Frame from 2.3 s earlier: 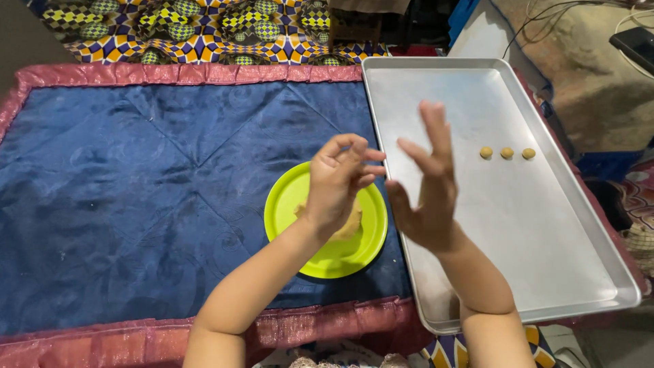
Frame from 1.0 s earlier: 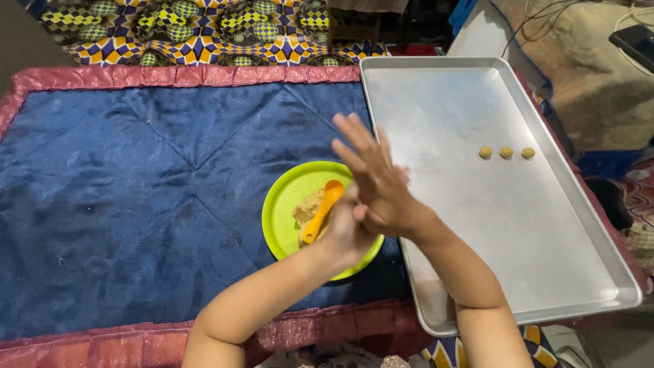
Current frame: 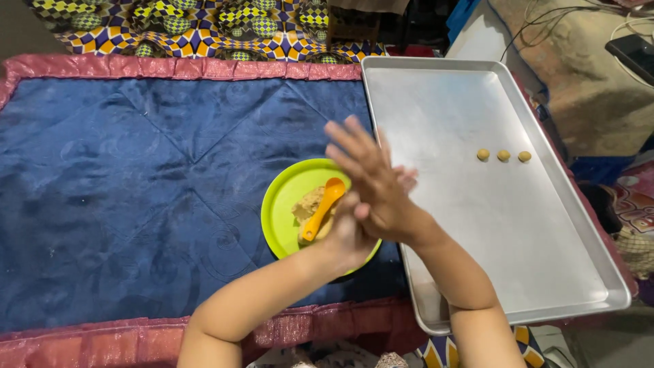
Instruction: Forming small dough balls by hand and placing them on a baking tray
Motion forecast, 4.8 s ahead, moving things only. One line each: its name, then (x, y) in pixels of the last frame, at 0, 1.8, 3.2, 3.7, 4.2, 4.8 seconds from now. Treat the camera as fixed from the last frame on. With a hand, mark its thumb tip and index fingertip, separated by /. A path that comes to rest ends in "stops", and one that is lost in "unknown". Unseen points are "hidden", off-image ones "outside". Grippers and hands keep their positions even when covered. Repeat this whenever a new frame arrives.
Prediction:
left hand: (357, 194)/(398, 164) (371, 176)/(400, 160) (376, 194)/(404, 159) (379, 209)/(399, 169) (359, 231)/(386, 148) (343, 159)/(398, 138)
right hand: (349, 221)/(320, 165) (354, 232)/(333, 164) (355, 274)/(308, 204) (358, 240)/(331, 169) (351, 270)/(310, 197) (338, 224)/(334, 164)

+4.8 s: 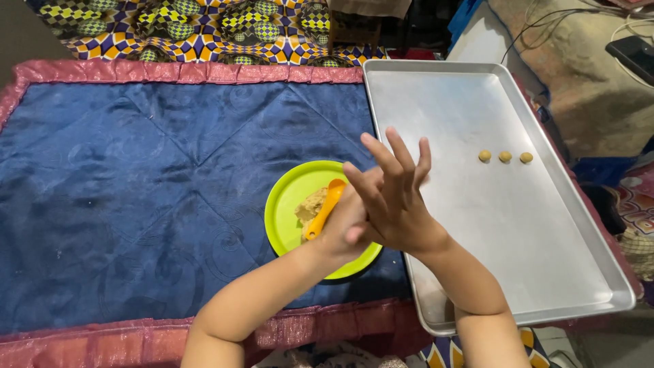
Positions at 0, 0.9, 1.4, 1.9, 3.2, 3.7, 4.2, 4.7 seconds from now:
left hand: (346, 160)/(399, 140) (388, 171)/(403, 137) (392, 186)/(402, 145) (395, 187)/(402, 151) (385, 181)/(393, 147) stops
right hand: (341, 225)/(338, 165) (377, 181)/(390, 156) (381, 177)/(389, 162) (378, 179)/(386, 163) (368, 185)/(370, 166) (372, 178)/(376, 162) (372, 177)/(379, 163) (370, 181)/(381, 162)

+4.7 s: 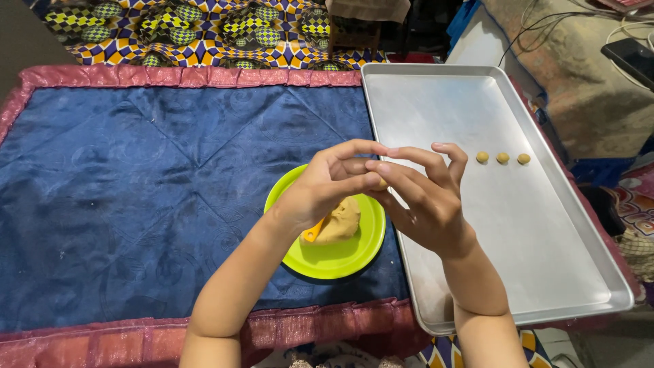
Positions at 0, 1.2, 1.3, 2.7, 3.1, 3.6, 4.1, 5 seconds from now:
small dough ball: (379, 183) (369, 177) (378, 181) (379, 178) (381, 169) (383, 169) (460, 116) (452, 152)
left hand: (377, 177)/(387, 149) (378, 176)/(388, 149) (376, 175)/(390, 147) (375, 174)/(390, 147) (374, 164)/(390, 143) (376, 158)/(396, 150) (367, 152)/(389, 143) (377, 174)/(396, 162)
right hand: (365, 182)/(375, 162) (363, 178)/(368, 168) (368, 178)/(375, 167) (368, 184)/(380, 163) (363, 172)/(378, 149) (374, 173)/(379, 148) (454, 124)/(457, 98) (450, 156)/(451, 146)

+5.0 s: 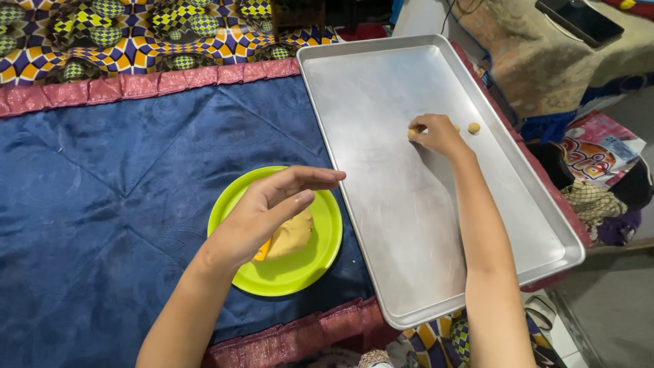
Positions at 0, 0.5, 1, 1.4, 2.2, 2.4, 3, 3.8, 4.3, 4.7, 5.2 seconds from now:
orange plastic measuring spoon: (264, 249) (264, 249) (264, 249) (264, 249) (264, 249) (264, 249) (264, 249) (221, 225) (179, 222) (172, 226) (175, 225)
left hand: (310, 196)/(332, 176) (312, 197)/(333, 177) (313, 197)/(334, 178) (315, 201)/(333, 180) (316, 202)/(334, 181) (315, 205)/(334, 186) (255, 223)/(254, 212) (238, 228)/(233, 228) (200, 221)/(193, 204) stops
right hand: (410, 140)/(410, 129) (422, 132)/(414, 123) (434, 123)/(426, 112) (439, 135)/(435, 126) (461, 128)/(462, 121) (452, 134)/(454, 128) (405, 136)/(403, 128) (278, 201)/(263, 191) (256, 225)/(255, 219) (259, 220)/(256, 214) (265, 218)/(244, 208)

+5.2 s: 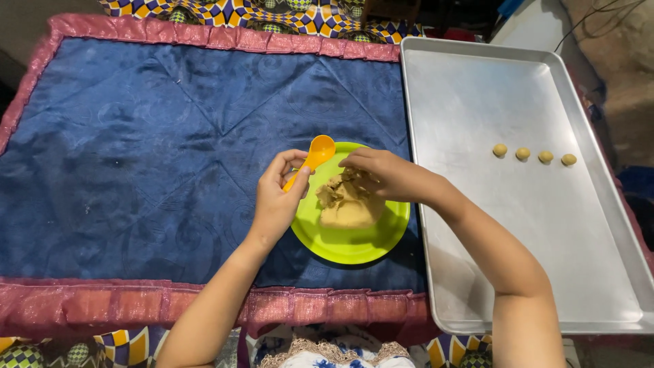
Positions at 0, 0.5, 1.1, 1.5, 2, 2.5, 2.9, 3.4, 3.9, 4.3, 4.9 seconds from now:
orange plastic measuring spoon: (311, 162) (311, 163) (317, 166) (321, 167) (325, 166) (329, 168) (329, 168) (336, 176) (340, 193) (346, 197) (348, 200)
small piece of dough: hidden hidden (384, 161) (389, 152) (401, 158) (407, 150) (402, 151) (384, 176) (360, 180) (366, 184) (365, 191)
left hand: (306, 170)/(307, 155) (308, 170)/(308, 156) (310, 171)/(312, 160) (311, 173)/(312, 163) (314, 174)/(315, 163) (317, 177)/(319, 166) (317, 177)/(320, 167) (324, 181)/(329, 173) (338, 194)/(344, 183) (346, 202)/(350, 191) (346, 204)/(352, 193)
right hand: (359, 183)/(343, 168) (354, 178)/(345, 165) (384, 163)/(374, 152) (390, 171)/(378, 132) (402, 159)/(389, 153) (401, 159)/(393, 140) (393, 169)/(386, 128) (386, 184)/(371, 150) (359, 184)/(356, 167) (363, 188)/(352, 176) (367, 185)/(353, 183)

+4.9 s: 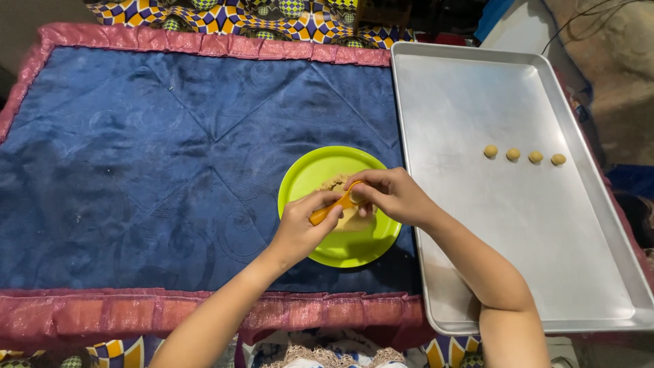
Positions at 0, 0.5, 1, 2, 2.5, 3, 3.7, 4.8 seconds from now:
orange plastic measuring spoon: (338, 203) (336, 201) (333, 190) (336, 189) (341, 213) stops
small piece of dough: (357, 194) (354, 189) (348, 178) (377, 161) (386, 151) (371, 186) hidden hidden
left hand: (338, 207)/(343, 196) (339, 205)/(343, 195) (330, 198)/(335, 185) (335, 195)/(339, 185) (359, 159)/(356, 112) (350, 150)/(378, 96) (363, 137)/(393, 136) (382, 157)/(416, 145)
right hand: (359, 188)/(345, 186) (355, 178)/(347, 172) (358, 195)/(345, 169) (368, 171)/(364, 146) (385, 169)/(376, 136) (372, 192)/(373, 171) (374, 228)/(369, 148) (376, 234)/(360, 158)

